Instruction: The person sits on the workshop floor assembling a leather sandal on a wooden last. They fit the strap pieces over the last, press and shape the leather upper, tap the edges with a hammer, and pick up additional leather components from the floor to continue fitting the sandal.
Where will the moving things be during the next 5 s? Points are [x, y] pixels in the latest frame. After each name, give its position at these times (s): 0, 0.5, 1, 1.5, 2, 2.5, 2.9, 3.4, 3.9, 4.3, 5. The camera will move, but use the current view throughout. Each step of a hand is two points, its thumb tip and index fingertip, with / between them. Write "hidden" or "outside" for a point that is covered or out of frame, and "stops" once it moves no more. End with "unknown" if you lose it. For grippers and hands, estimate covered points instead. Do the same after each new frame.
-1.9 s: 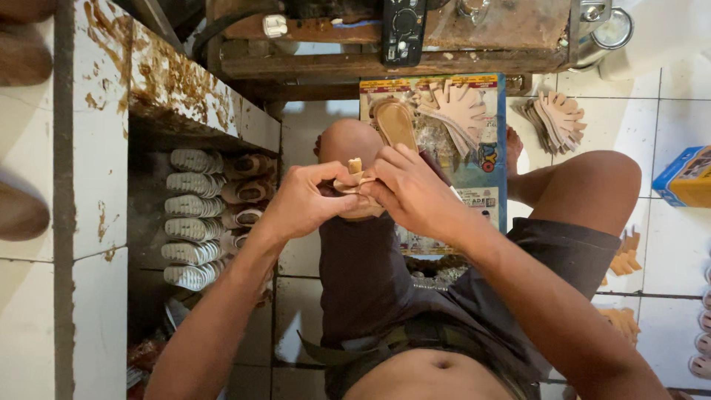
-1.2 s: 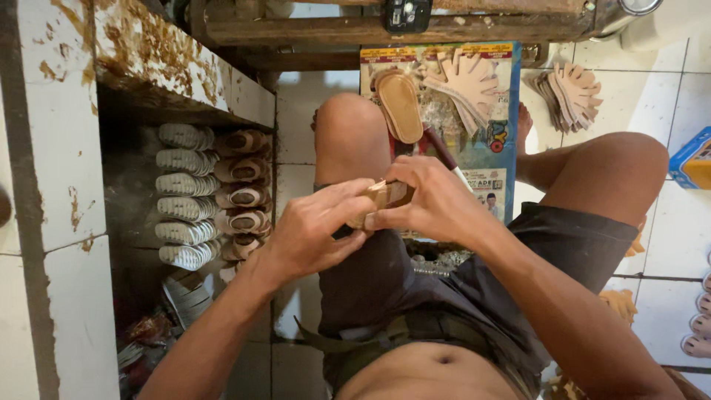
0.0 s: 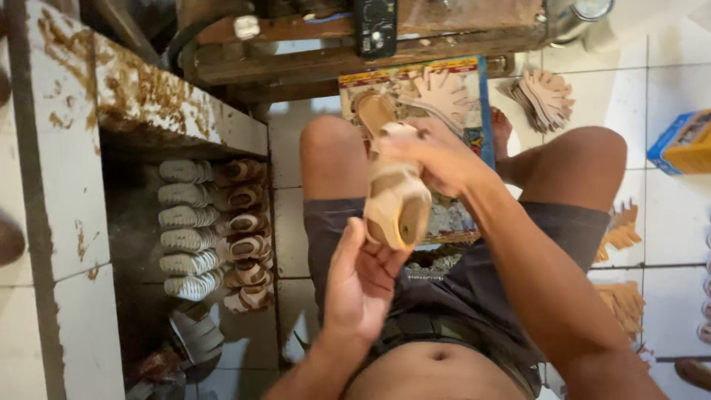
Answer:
tan leather sandal on a wooden last: [397, 191] [405, 181] [412, 199] [417, 219] [367, 212] [357, 221] [365, 221] [356, 223] [413, 166] [415, 173] [379, 188]
left hand: [352, 228]/[374, 220] [351, 218]/[403, 213] [363, 230]/[416, 221] [375, 245]/[375, 230] [348, 236]/[339, 226] [347, 245]/[339, 232] [349, 243]/[338, 235] [350, 245]/[335, 234] [414, 226]/[360, 189] [405, 212]/[391, 160] [349, 161]/[388, 155]
right hand: [385, 147]/[375, 146] [367, 137]/[364, 152] [389, 155]/[389, 158] [420, 205]/[399, 166] [359, 193]/[351, 184] [376, 229]/[353, 212] [362, 210]/[345, 182] [361, 221]/[348, 189] [431, 194]/[408, 158] [429, 201]/[416, 162] [444, 212]/[442, 183]

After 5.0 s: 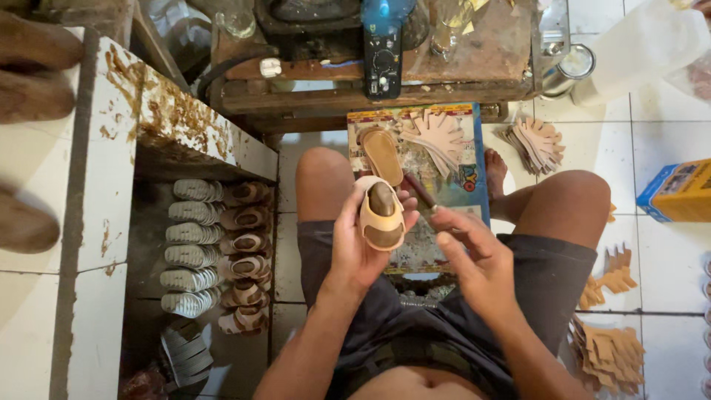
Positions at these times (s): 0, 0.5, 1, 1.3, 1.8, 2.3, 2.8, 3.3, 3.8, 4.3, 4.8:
tan leather sandal on a wooden last: [381, 213] [398, 229] [414, 217] [424, 235] [414, 290] [429, 317] [446, 330] [367, 265] [369, 269] [389, 291] [347, 241]
maroon tube hammer with white handle: [421, 193] [421, 193] [421, 193] [421, 193] [421, 193] [421, 193] [421, 193] [428, 201] [435, 213] [497, 246] [480, 203]
left hand: [355, 188]/[390, 184] [376, 204]/[405, 206] [402, 230]/[378, 190] [420, 243]/[413, 202] [394, 269]/[416, 258] [426, 283]/[435, 288] [456, 303]/[455, 294] [328, 241]/[379, 231] [355, 258]/[373, 222] [391, 288]/[393, 230] [329, 224]/[345, 198]
right hand: [439, 238]/[438, 211] [424, 256]/[435, 220] [425, 255]/[444, 205] [445, 255]/[440, 218] [433, 290]/[431, 256] [447, 294]/[431, 269] [462, 297]/[451, 288] [419, 208]/[434, 185] [451, 235]/[439, 221] [467, 256]/[475, 238] [465, 229]/[453, 197]

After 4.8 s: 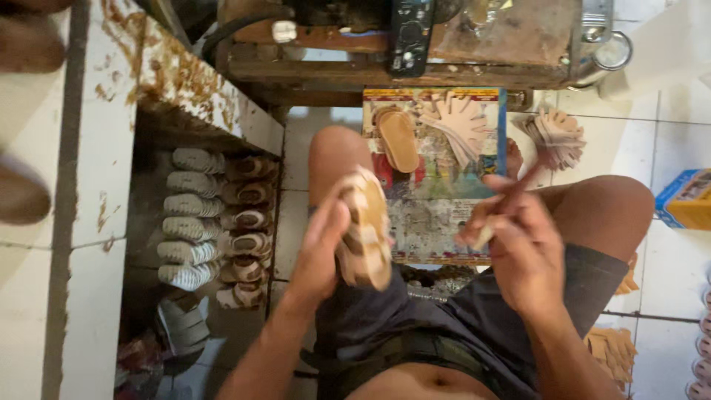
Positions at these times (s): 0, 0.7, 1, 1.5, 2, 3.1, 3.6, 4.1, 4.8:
tan leather sandal on a wooden last: [363, 228] [352, 187] [356, 188] [362, 189] [360, 189] [361, 193] [361, 195] [355, 195] [365, 197]
maroon tube hammer with white handle: [511, 198] [376, 215] [389, 206] [367, 208] [376, 220] [377, 186] [378, 186] [454, 186] [407, 193]
left hand: [346, 209]/[362, 180] [349, 155]/[355, 141] [355, 159]/[359, 143] [364, 161]/[366, 143] [356, 158]/[360, 142] [360, 161]/[367, 147] [360, 160]/[368, 151] [367, 200]/[354, 151] [376, 214]/[381, 164]
right hand: [493, 225]/[482, 189] [395, 225]/[389, 202] [406, 217]/[399, 192] [398, 226]/[393, 203] [394, 235]/[390, 211] [399, 208]/[393, 184] [399, 203]/[396, 179] [456, 195]/[454, 174] [420, 205]/[414, 180]

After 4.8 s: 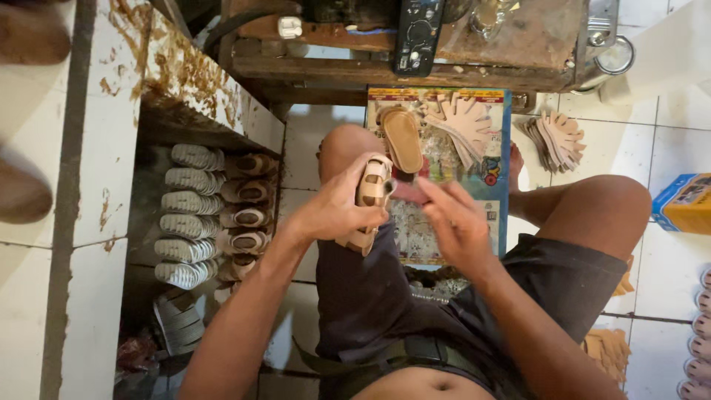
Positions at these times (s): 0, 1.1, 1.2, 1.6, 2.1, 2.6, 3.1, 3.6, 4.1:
tan leather sandal on a wooden last: [370, 198] [371, 179] [371, 182] [371, 181] [372, 192] [383, 199] [375, 201] [383, 204] [380, 205]
maroon tube hammer with white handle: [416, 194] [389, 190] [402, 192] [410, 192] [419, 202] [423, 204] [425, 200] [403, 208] [419, 207]
left hand: [381, 215]/[387, 165] [385, 215]/[384, 142] [383, 217]/[383, 144] [382, 215]/[383, 146] [385, 223]/[386, 154] [391, 222]/[396, 167] [386, 221]/[391, 164] [389, 226]/[398, 170] [388, 223]/[399, 170]
right hand: [425, 206]/[420, 181] [407, 204]/[402, 178] [413, 200]/[406, 174] [417, 202]/[414, 177] [425, 208]/[421, 185] [426, 209]/[422, 184] [428, 207]/[425, 182] [423, 216]/[418, 192] [424, 213]/[417, 191]

